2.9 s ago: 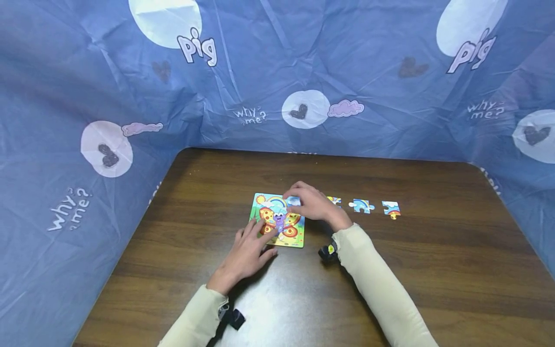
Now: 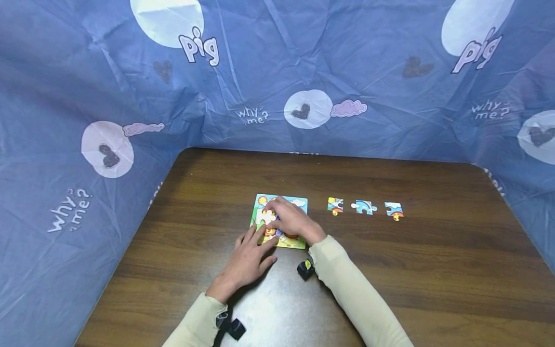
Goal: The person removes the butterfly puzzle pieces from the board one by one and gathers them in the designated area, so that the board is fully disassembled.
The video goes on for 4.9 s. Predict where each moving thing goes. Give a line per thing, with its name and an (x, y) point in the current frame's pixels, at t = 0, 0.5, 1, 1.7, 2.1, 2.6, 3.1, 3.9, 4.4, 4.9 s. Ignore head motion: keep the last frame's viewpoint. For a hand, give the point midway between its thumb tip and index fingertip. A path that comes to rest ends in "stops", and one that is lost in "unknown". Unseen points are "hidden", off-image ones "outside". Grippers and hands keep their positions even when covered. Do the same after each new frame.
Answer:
green and yellow wing puzzle piece: (265, 217) (265, 216) (264, 216) (266, 216) (268, 217) (272, 217) (285, 216) (317, 219) (329, 223) (335, 228)
right hand: (264, 215) (262, 216) (264, 216) (268, 217) (270, 218) (273, 217) (283, 218) (313, 218) (326, 223) (332, 226)

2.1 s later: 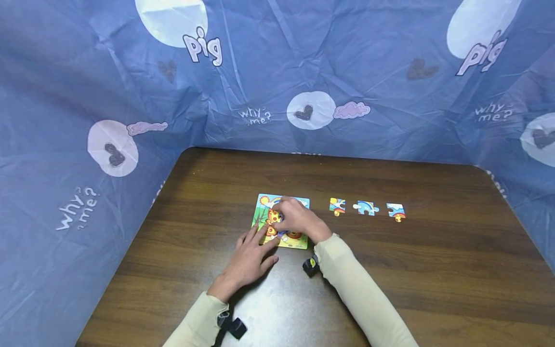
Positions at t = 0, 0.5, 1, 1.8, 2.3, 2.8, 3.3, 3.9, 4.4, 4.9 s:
green and yellow wing puzzle piece: (270, 217) (274, 217) (287, 217) (319, 220) (331, 224) (337, 229) stops
right hand: (272, 218) (275, 217) (285, 218) (315, 219) (327, 224) (333, 227) (334, 227) (334, 226) (335, 226) (331, 215)

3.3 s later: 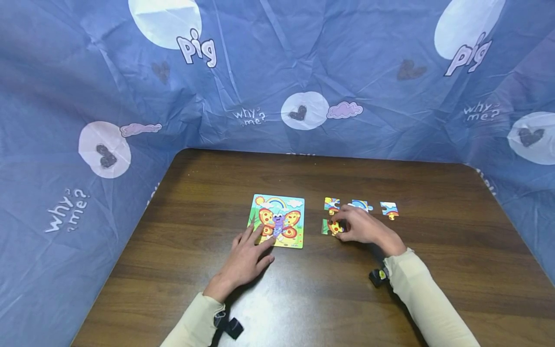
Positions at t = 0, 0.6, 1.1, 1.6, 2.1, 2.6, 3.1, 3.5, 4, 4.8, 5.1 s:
right hand: (329, 226) (329, 225) (329, 224) (326, 214) (298, 205) (278, 209) (274, 213) stops

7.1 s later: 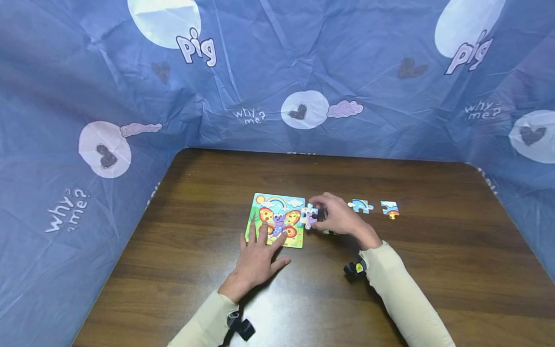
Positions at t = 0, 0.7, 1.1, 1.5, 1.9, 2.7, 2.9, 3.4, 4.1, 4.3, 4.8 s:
purple butterfly face puzzle piece: (310, 216) (336, 218) (351, 224) (359, 227) (364, 229) stops
right hand: (306, 211) (331, 215) (345, 218) (354, 221) (358, 225) (357, 224) (358, 224) (357, 224) (357, 214) (350, 208) (313, 202)

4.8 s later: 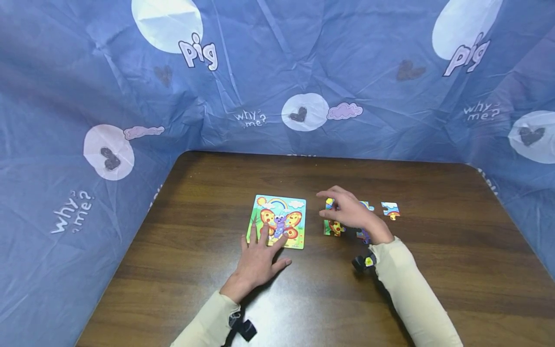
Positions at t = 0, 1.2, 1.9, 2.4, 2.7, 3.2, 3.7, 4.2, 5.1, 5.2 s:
yellow wing puzzle piece with purple tab: (295, 220) (295, 220) (293, 220) (292, 219) (295, 217) (295, 216) (296, 216) (303, 213) (332, 214) (337, 214)
right hand: (313, 203) (282, 219) (283, 219) (283, 218) (286, 216) (287, 216) (287, 216) (293, 214) (320, 213) (324, 213)

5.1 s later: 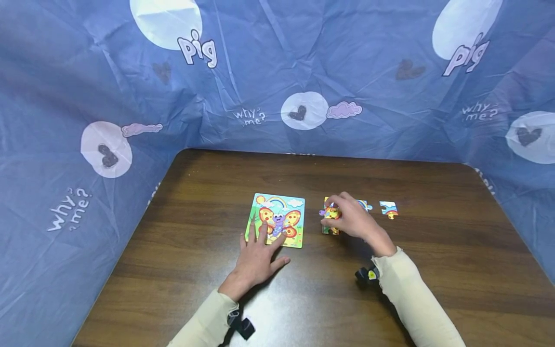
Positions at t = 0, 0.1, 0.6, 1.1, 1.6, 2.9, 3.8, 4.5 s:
yellow wing puzzle piece with purple tab: (330, 213) (336, 213) (356, 215) (375, 219) (386, 224) (392, 234) stops
right hand: (319, 212) (323, 212) (343, 213) (360, 218) (371, 223) (377, 232) (378, 232) (376, 223)

